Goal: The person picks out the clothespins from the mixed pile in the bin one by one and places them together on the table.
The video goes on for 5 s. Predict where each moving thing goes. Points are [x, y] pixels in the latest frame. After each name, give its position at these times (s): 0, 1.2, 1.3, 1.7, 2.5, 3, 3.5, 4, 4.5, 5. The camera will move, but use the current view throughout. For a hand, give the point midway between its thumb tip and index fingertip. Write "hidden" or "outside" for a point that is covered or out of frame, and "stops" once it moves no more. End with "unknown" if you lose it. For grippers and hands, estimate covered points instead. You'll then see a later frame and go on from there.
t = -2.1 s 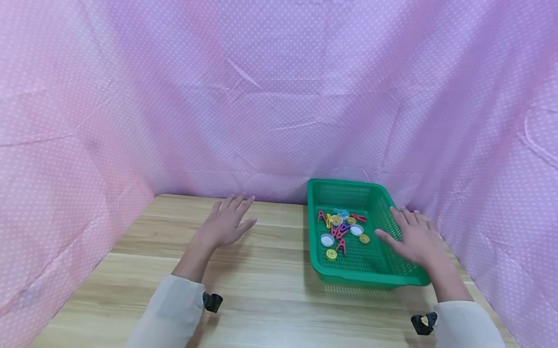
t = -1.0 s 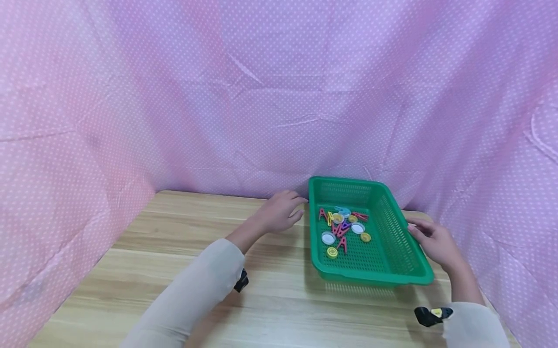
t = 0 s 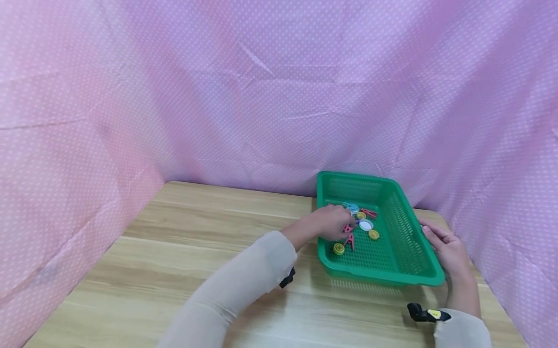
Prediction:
red clothespin: [350, 241] [354, 241] [355, 241] [358, 240] [361, 231] [357, 220] [342, 206] [309, 195] [267, 196] [231, 202]
left hand: [352, 235] [357, 252] [359, 253] [359, 252] [362, 235] [358, 226] [341, 211] [305, 201] [262, 202] [229, 208]

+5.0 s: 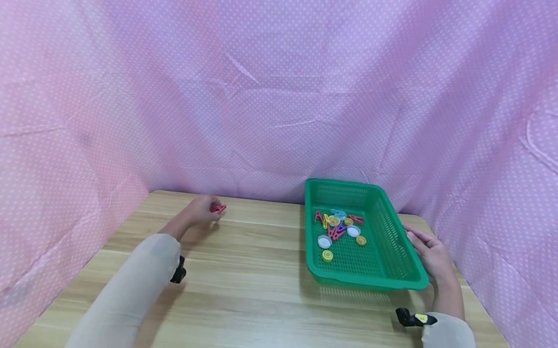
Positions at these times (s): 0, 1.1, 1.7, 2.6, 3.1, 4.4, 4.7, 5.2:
red clothespin: [219, 209] [190, 213] hidden hidden hidden [190, 215] stops
left hand: [217, 215] [188, 218] [189, 207] [238, 183] [272, 185] [331, 216] [338, 224] [339, 233]

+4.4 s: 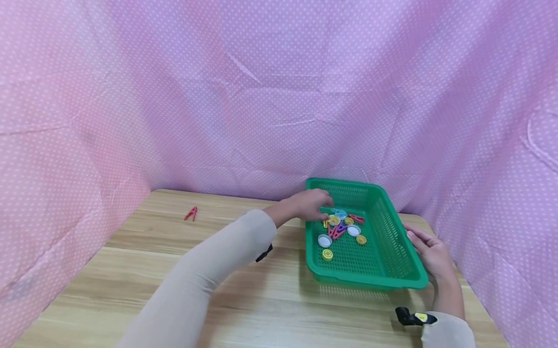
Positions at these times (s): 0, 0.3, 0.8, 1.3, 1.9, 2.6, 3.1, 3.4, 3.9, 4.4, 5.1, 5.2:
red clothespin: [331, 232] [331, 232] hidden hidden [341, 240] [345, 246] [343, 247] [344, 247] [344, 247] [346, 247] [347, 232] [344, 225]
left hand: [331, 215] [338, 223] [339, 232] [336, 237] [343, 246] [343, 246] [342, 246] [342, 248] [340, 249] [341, 249] [343, 234] [341, 229]

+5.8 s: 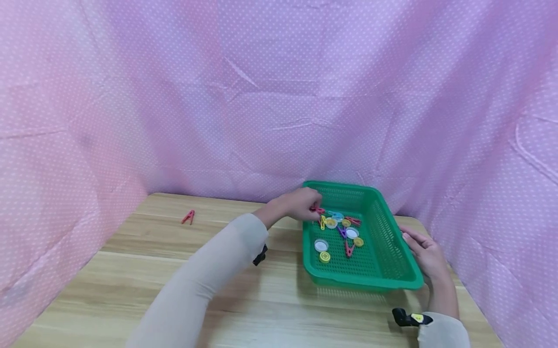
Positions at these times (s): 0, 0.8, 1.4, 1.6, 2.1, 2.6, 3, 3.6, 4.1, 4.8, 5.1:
red clothespin: [318, 210] [274, 209] [243, 212] [232, 212] [210, 213] [207, 216] [207, 219] stops
left hand: [315, 214] [272, 213] [239, 216] [228, 217] [207, 217] [204, 221] [204, 225] [203, 225] [201, 227] [209, 212] [223, 208]

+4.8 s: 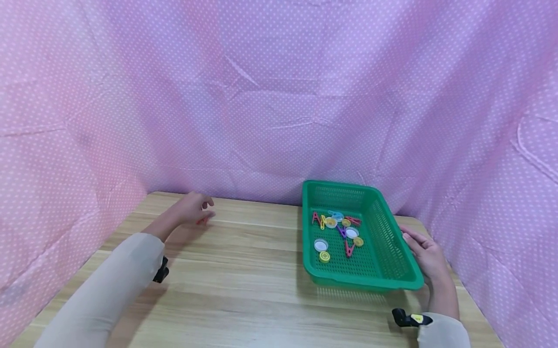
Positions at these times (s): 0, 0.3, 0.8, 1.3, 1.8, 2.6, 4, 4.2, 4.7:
left hand: [209, 211] [223, 207] [248, 205] [271, 203] [296, 213] [330, 231] [349, 257] [350, 260] [348, 261]

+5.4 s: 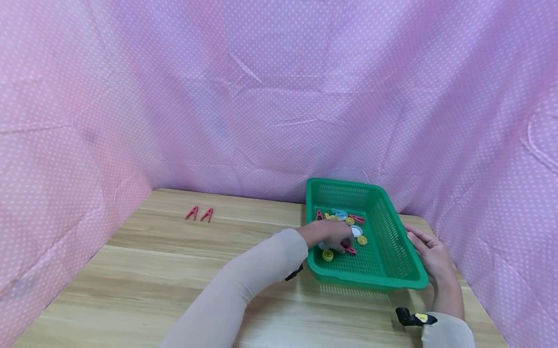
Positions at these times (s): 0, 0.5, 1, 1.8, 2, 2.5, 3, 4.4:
red clothespin: [350, 249] [347, 250] [354, 238] [334, 208] [322, 203] [300, 200] [275, 203] [225, 216]
left hand: [347, 255] [345, 254] [352, 244] [331, 214] [319, 209] [295, 205] [270, 209] [224, 223]

